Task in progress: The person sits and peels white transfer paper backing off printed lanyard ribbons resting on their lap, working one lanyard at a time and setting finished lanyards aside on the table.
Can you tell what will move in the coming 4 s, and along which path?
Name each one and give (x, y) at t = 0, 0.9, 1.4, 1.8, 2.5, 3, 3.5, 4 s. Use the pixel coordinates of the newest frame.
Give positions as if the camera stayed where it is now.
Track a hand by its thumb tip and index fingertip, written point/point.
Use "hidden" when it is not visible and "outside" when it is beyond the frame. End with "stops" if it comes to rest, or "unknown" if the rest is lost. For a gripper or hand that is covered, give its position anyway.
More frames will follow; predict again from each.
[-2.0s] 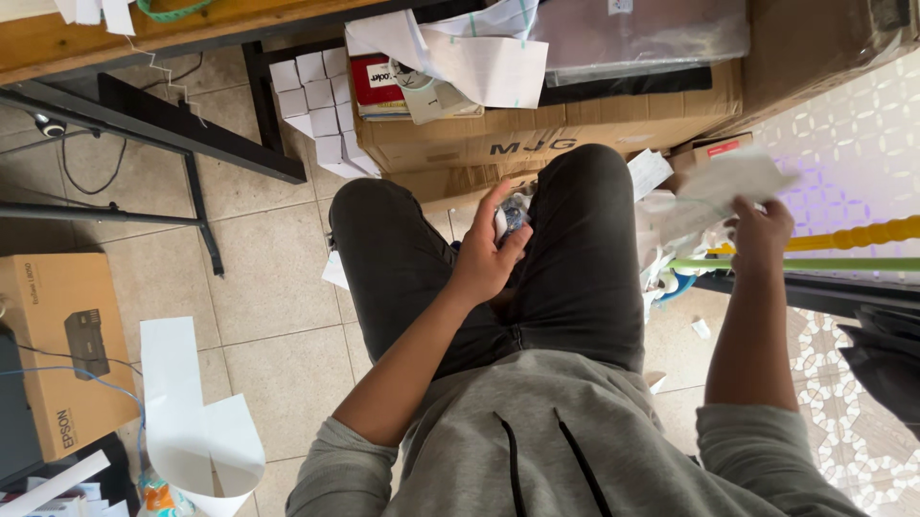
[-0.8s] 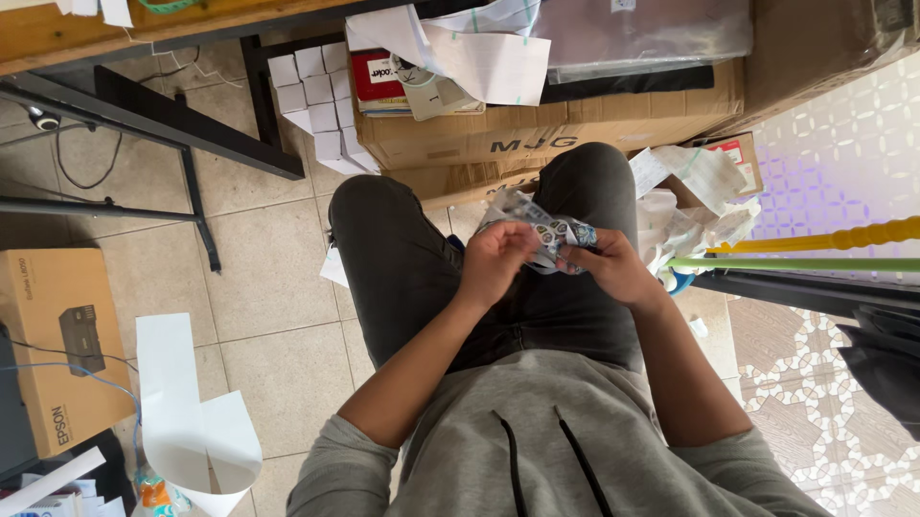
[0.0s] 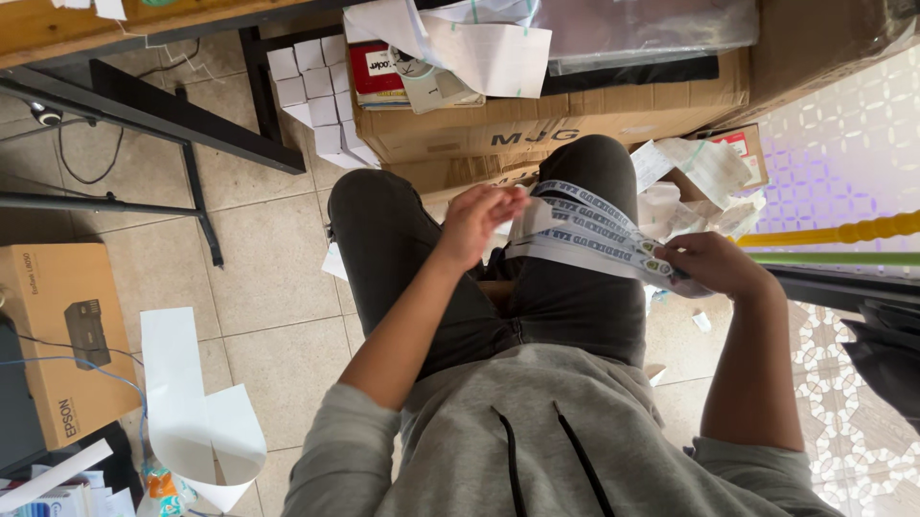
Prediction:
bunch of blue and white printed lanyards: (592, 234) (606, 246) (605, 212) (624, 224) (574, 229) (593, 243) (583, 246) (636, 256)
crumpled white transfer paper strip: (523, 213) (478, 171) (506, 187) (525, 207) (453, 169) (336, 126) (511, 183) (560, 188)
left hand: (495, 195)/(505, 196) (396, 159)/(389, 147) (520, 210)/(482, 148) (529, 241)/(517, 208) (396, 154)/(403, 142) (278, 164)/(291, 161) (488, 183)/(483, 174) (548, 241)/(523, 155)
right hand: (661, 255)/(664, 259) (703, 231)/(695, 243) (535, 229)/(554, 166) (555, 233)/(549, 199) (586, 236)/(601, 201) (656, 206)/(664, 196) (539, 247)/(567, 186) (553, 225)/(553, 213)

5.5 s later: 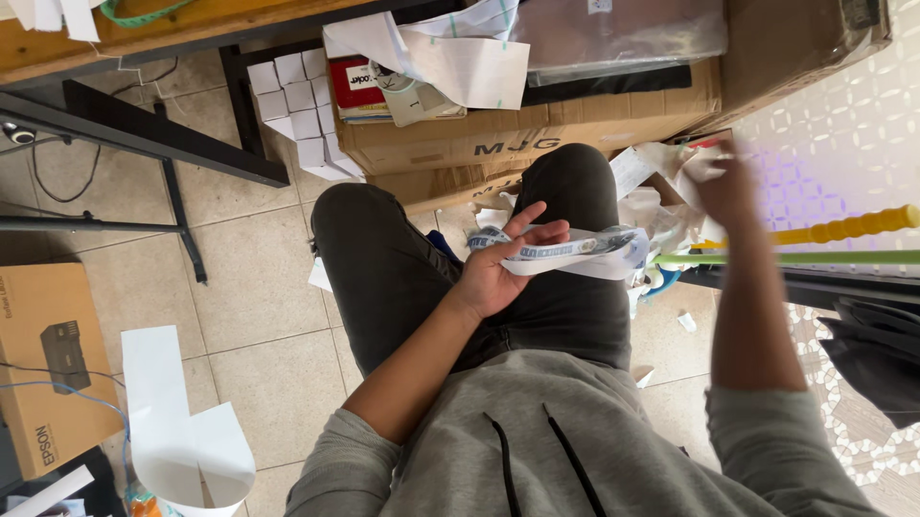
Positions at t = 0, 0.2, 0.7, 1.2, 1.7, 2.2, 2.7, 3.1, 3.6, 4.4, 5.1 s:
bunch of blue and white printed lanyards: (568, 251) (537, 254) (486, 222) (494, 229) (512, 228) (520, 228) (506, 233) (425, 230) (418, 228) (467, 233) (447, 248)
left hand: (523, 244)/(544, 209) (546, 262)/(566, 233) (415, 179)/(443, 163) (435, 188)/(464, 173) (377, 179)/(407, 158) (420, 190)/(433, 161) (384, 189)/(400, 176) (128, 209)/(128, 187) (166, 239)/(158, 218) (313, 172)/(327, 153) (170, 286)/(187, 266)
right hand: (678, 165)/(716, 135) (552, 293)/(543, 249) (565, 261)/(559, 253) (532, 252)/(526, 249) (762, 153)/(773, 140) (678, 159)/(686, 149) (639, 172)/(658, 146) (595, 244)/(600, 227) (643, 220)/(672, 148) (649, 282)/(637, 280) (671, 214)/(670, 222)

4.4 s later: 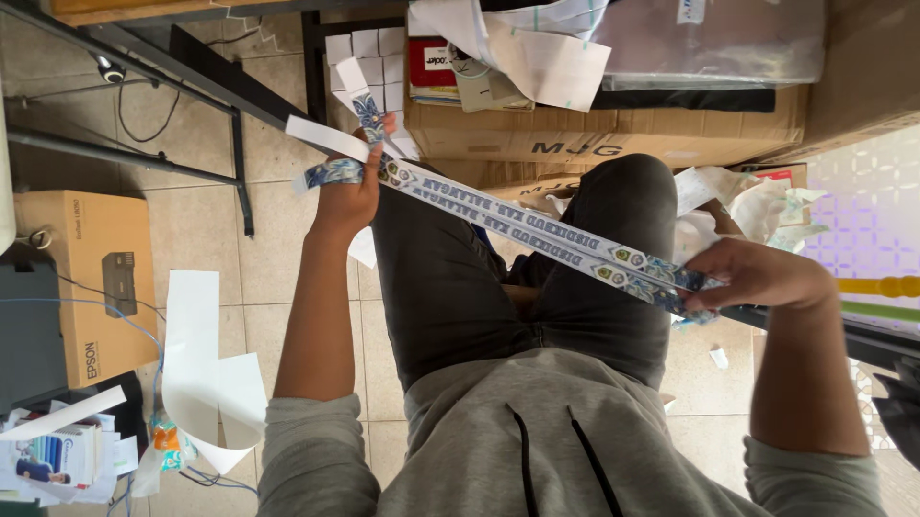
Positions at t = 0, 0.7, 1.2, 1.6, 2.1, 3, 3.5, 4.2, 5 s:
bunch of blue and white printed lanyards: (517, 225) (490, 239) (489, 217) (496, 216) (488, 217) (505, 221) (495, 213) (502, 217) (514, 230)
left hand: (380, 143)/(395, 127) (225, 233)/(243, 217) (236, 192)/(253, 186) (297, 221)/(306, 231) (441, 219)/(444, 205) (326, 224)/(324, 224) (470, 181)/(473, 178) (457, 231)/(453, 214) (485, 232)/(494, 221)
right hand: (693, 305)/(680, 302) (725, 242)/(722, 250) (729, 183)/(728, 199) (703, 192)/(708, 190) (547, 211)/(535, 204) (720, 206)/(736, 209) (523, 232)/(526, 204) (541, 215)/(535, 196) (535, 245)/(529, 222)

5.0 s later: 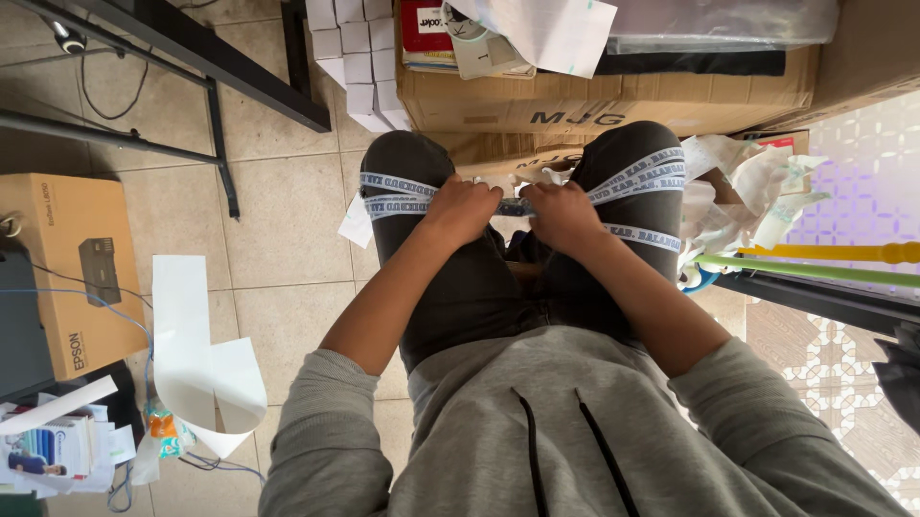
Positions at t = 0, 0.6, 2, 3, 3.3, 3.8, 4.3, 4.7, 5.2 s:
bunch of blue and white printed lanyards: (513, 205) (510, 136) outside outside hidden hidden hidden hidden hidden
long white transfer paper sheet with lanyards: (540, 26) (540, 26) (540, 26) (540, 26) (540, 26) (540, 26) outside (567, 77) (627, 160)
left hand: (483, 208)/(493, 196) (507, 169)/(486, 121) (418, 109)/(437, 70) outside (430, 240)/(451, 240) (497, 433)/(499, 436) (471, 446)/(485, 461) (536, 129)/(526, 119) (451, 72)/(488, 73)
right hand: (534, 220)/(528, 196) (539, 170)/(511, 104) outside outside (572, 100)/(571, 94) (562, 106)/(566, 91) (531, 16)/(533, 9) (630, 108)/(642, 109) (793, 296)/(785, 283)

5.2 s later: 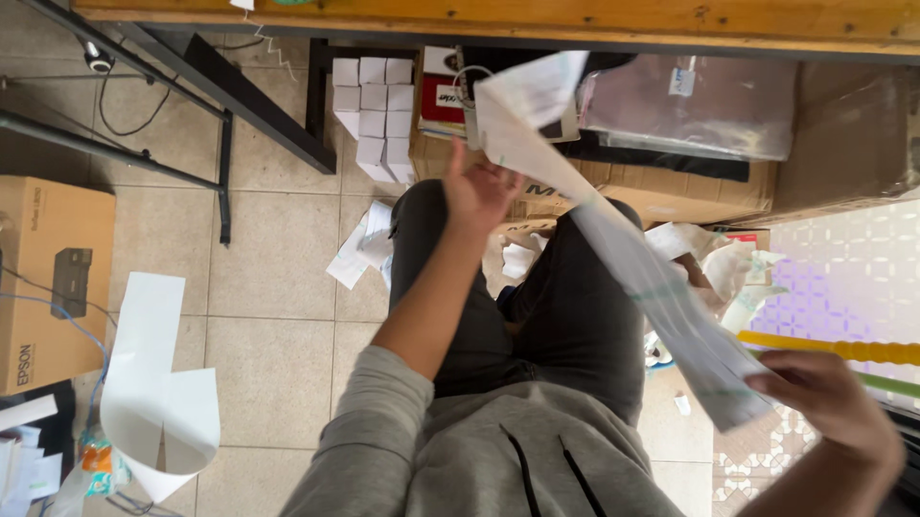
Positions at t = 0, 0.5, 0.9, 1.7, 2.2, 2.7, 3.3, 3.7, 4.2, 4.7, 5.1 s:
long white transfer paper sheet with lanyards: (611, 237) (619, 214) (582, 286) (563, 217) (510, 268) (532, 269) (525, 255) (529, 245) stops
left hand: (460, 140)/(493, 145) (474, 235)/(457, 176) (530, 346)/(545, 291) (442, 225)/(449, 215) (427, 269)/(438, 245) (454, 242)/(457, 218) (439, 237)/(435, 239) (444, 238)/(424, 234) (359, 214)/(356, 204) (441, 261)/(427, 229) (443, 245)/(426, 236)
right hand: (757, 381)/(750, 368) (844, 340)/(838, 341) (534, 325)/(537, 265) (705, 255)/(701, 229) (563, 293)/(569, 240) (473, 235)/(478, 223) (458, 223)/(455, 220) (458, 231)/(458, 211) (453, 244)/(447, 208) stops

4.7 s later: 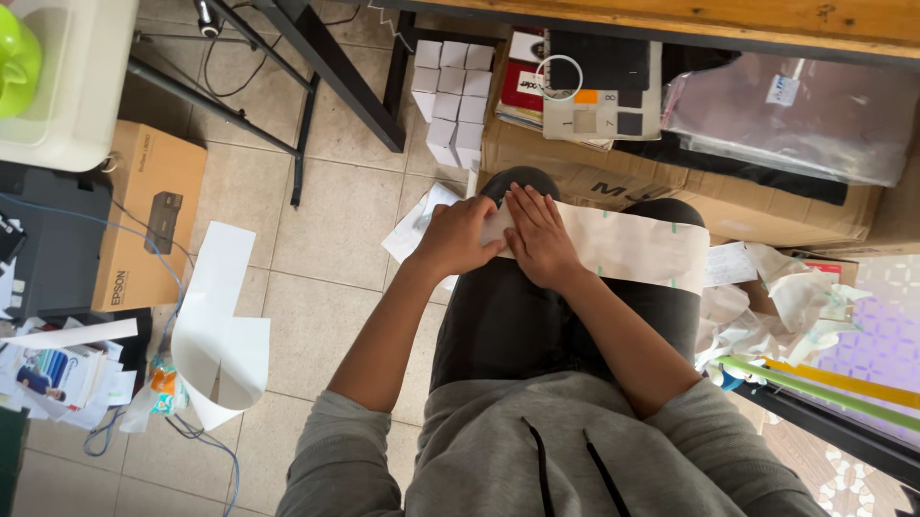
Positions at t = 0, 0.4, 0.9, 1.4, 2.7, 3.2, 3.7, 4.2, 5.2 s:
small torn white paper scrap: hidden (490, 230) (432, 227) (496, 262) hidden hidden hidden hidden hidden
left hand: (498, 245)/(489, 213) (502, 231)/(487, 219) (403, 216)/(394, 219) (478, 245)/(482, 237) (459, 206)/(457, 201) (466, 254)/(473, 249) (295, 235)/(292, 240) (480, 232)/(454, 186) (550, 249)/(564, 218)
right hand: (509, 232)/(509, 194) (509, 229)/(504, 192) (515, 235)/(507, 192) (532, 272)/(518, 242) (498, 238)/(497, 200) (497, 234)/(488, 202) (496, 233)/(490, 198) (497, 234)/(493, 199) (598, 236)/(593, 218)

